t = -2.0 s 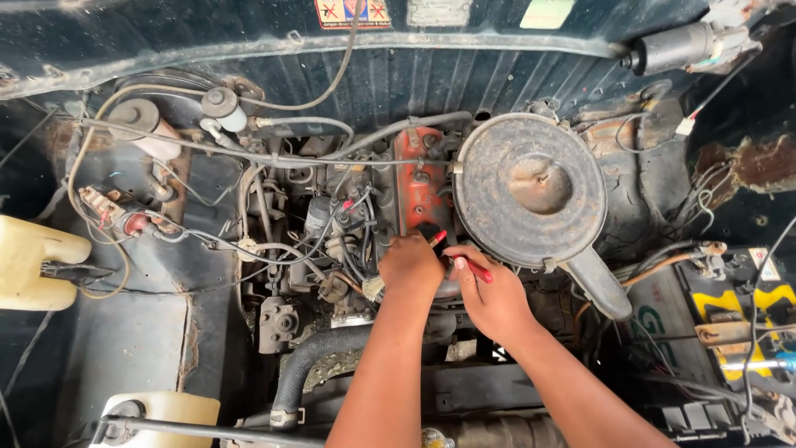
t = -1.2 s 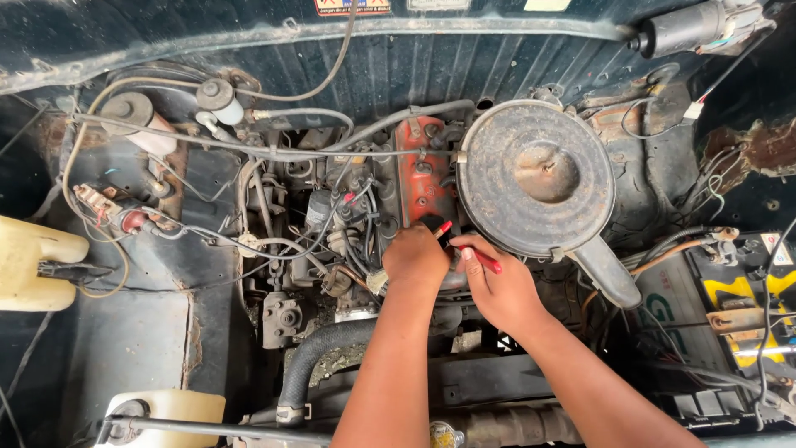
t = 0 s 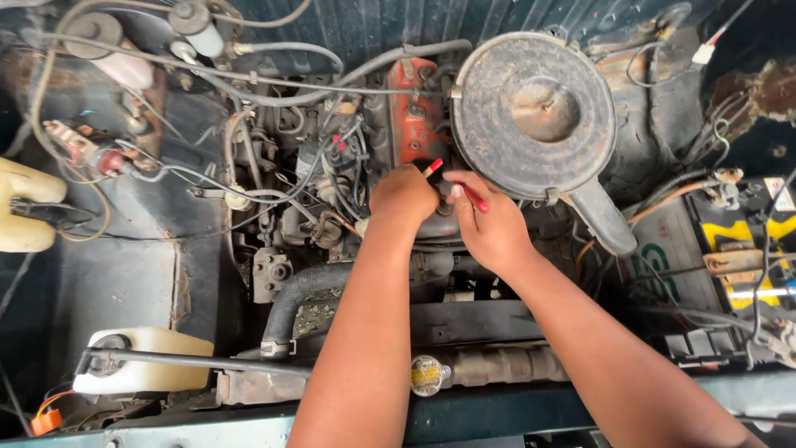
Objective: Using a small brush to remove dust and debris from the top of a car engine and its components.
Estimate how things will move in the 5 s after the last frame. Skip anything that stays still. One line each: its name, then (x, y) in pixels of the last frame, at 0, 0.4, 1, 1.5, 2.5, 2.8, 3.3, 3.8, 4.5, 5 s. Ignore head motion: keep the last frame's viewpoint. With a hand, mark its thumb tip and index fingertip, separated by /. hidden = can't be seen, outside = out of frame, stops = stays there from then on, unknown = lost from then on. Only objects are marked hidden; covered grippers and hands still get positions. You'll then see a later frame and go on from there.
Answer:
red-handled brush with black bristles: (469, 194) (461, 197) (463, 196) (460, 200) (465, 201) (463, 194) (462, 203) (454, 203) (489, 179) (466, 196)
left hand: (422, 184)/(409, 182) (419, 187)/(408, 181) (421, 174)/(408, 185) (419, 177)/(409, 184) (420, 179)/(412, 186) (423, 182)/(414, 188) (421, 178)/(408, 186) (430, 168)/(409, 184) (423, 176)/(411, 185) (414, 181)/(403, 178)
right hand: (460, 190)/(443, 179) (452, 192)/(437, 188) (454, 189)/(440, 208) (447, 195)/(447, 238) (449, 191)/(447, 236) (451, 189)/(445, 229) (454, 196)/(434, 220) (439, 200)/(439, 234) (485, 173)/(466, 165) (451, 191)/(444, 210)

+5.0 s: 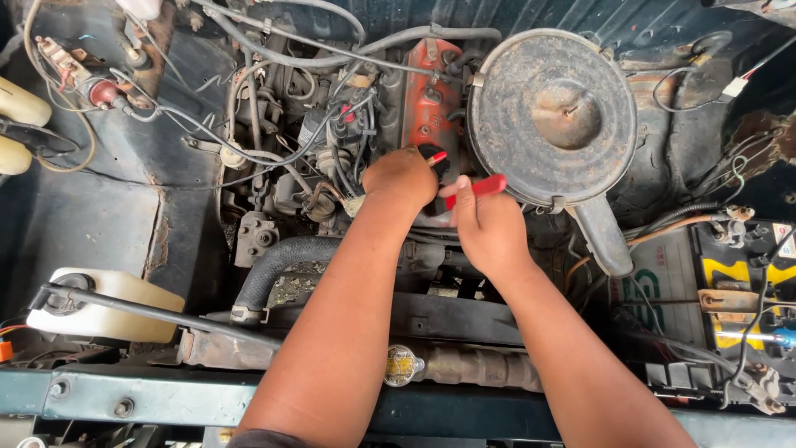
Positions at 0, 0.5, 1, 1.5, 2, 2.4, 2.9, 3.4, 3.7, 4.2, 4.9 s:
red-handled brush with black bristles: (471, 190) (467, 194) (468, 192) (468, 192) (470, 191) (457, 199) (461, 200) (467, 199) (459, 191) (434, 184) (410, 191)
wooden brush with red tip and pale bristles: (429, 163) (428, 161) (428, 161) (427, 162) (426, 156) (426, 139) (371, 179) (369, 179) (375, 188) (372, 184) (362, 168)
left hand: (420, 167)/(409, 163) (424, 168)/(411, 166) (425, 168)/(411, 169) (427, 165)/(414, 166) (428, 160)/(412, 167) (437, 134)/(425, 146) (388, 180)/(379, 167) (381, 195)/(367, 186) (380, 202)/(360, 190) (373, 191)/(354, 187) (351, 174)/(343, 179)
right hand: (457, 183)/(447, 201) (455, 183)/(444, 219) (456, 184)/(448, 226) (460, 183)/(445, 216) (460, 185)/(448, 201) (454, 189)/(444, 219) (453, 189)/(443, 233) (458, 189)/(445, 217) (452, 186)/(443, 185) (428, 177)/(431, 182) (408, 185)/(415, 190)

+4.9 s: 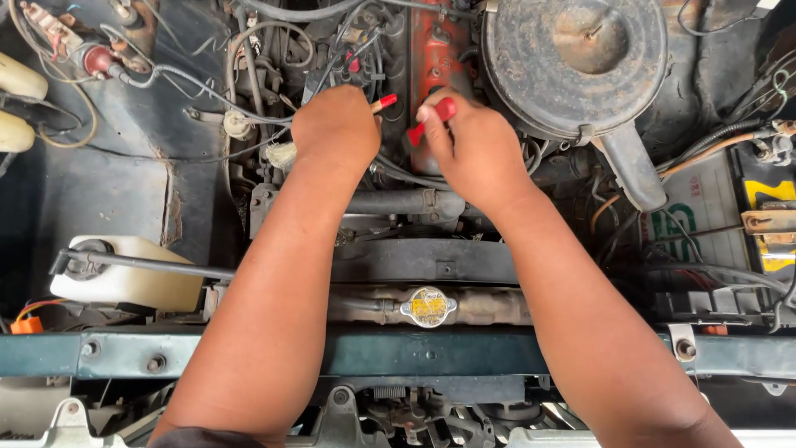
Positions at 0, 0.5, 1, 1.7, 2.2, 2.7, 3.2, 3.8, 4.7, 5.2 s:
red-handled brush with black bristles: (429, 121) (459, 97) (484, 91) (473, 76) (468, 83) (454, 79) (430, 112) (499, 74) (442, 115) (452, 119)
wooden brush with red tip and pale bristles: (374, 107) (380, 84) (424, 116) (385, 69) (398, 84) (396, 79) stops
left hand: (363, 115)/(355, 122) (376, 99)/(373, 86) (435, 130)/(427, 110) (388, 78)/(377, 63) (398, 86)/(390, 76) (400, 90)/(391, 80) (396, 86)/(385, 87) stops
right hand: (428, 111)/(434, 121) (480, 83)/(457, 88) (511, 74)/(490, 78) (486, 73)/(474, 77) (482, 68)/(474, 69) (472, 72)/(459, 74) (429, 108)/(440, 117) (511, 59)/(504, 73) (453, 91)/(456, 116) (459, 93)/(467, 117)

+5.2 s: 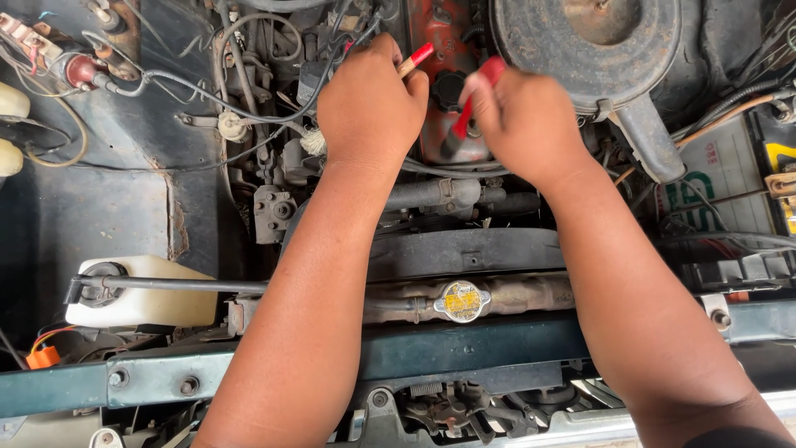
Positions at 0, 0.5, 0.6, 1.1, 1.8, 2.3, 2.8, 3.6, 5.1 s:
red-handled brush with black bristles: (470, 107) (482, 105) (468, 122) (503, 76) (436, 137) (464, 98) (481, 93) (545, 54) (605, 21)
wooden brush with red tip and pale bristles: (405, 66) (404, 68) (405, 67) (302, 128) (399, 55) (393, 51) (402, 55) (465, 109) (437, 83)
left hand: (407, 75)/(395, 77) (408, 74)/(397, 77) (409, 73)/(398, 75) (408, 55)/(386, 56) (412, 53)/(383, 55) (411, 52)/(381, 49) (417, 58)/(391, 60) (467, 115)/(448, 116) (454, 84)/(423, 93)
right hand: (479, 79)/(485, 103) (491, 67)/(485, 104) (473, 81)/(469, 116) (550, 51)/(542, 62) (447, 104)/(451, 121) (466, 82)/(462, 97) (500, 66)/(475, 84) (533, 34)/(505, 76) outside/(593, 37)

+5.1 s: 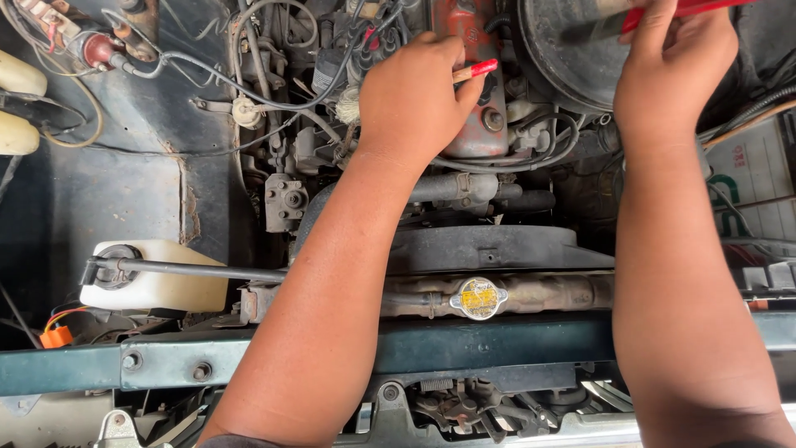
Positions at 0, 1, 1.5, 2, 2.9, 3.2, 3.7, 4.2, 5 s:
red-handled brush with black bristles: (641, 15) (642, 17) (578, 59) (735, 18) (642, 23) (657, 21) (575, 23) (644, 23) (617, 30)
right hand: outside/(626, 32) (627, 9)/(603, 41) (553, 54)/(535, 51) outside/(687, 59) (641, 9)/(619, 7) (665, 23)/(632, 4) (618, 19)/(591, 12) (643, 2)/outside (679, 4)/(607, 43)

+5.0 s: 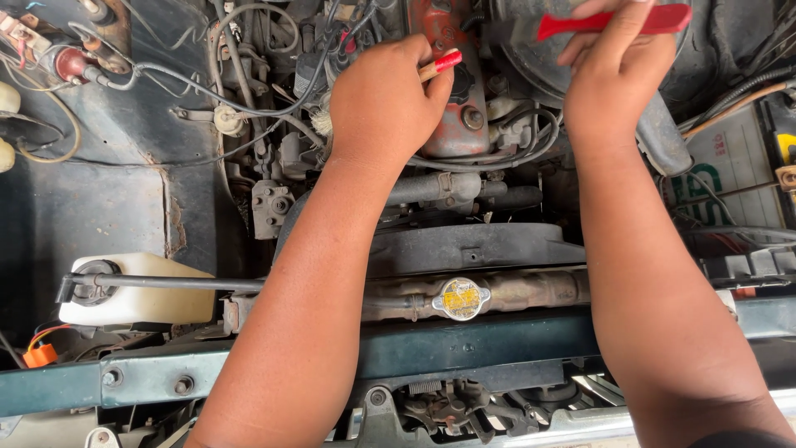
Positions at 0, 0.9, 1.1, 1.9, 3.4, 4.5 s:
red-handled brush with black bristles: (585, 24) (708, 9) (680, 8) (747, 11) outside (521, 63)
wooden brush with red tip and pale bristles: (428, 71) (424, 71) (422, 73) (421, 75) (421, 71) (442, 81)
left hand: (447, 64)/(422, 85) (443, 64)/(419, 84) (443, 65)/(418, 84) (441, 64)/(417, 88) (443, 55)/(419, 78) (473, 72)/(455, 81)
right hand: outside/(577, 37) outside/(667, 3) outside/(677, 35) outside/(668, 32) outside/(607, 25) (518, 40)/(499, 86)

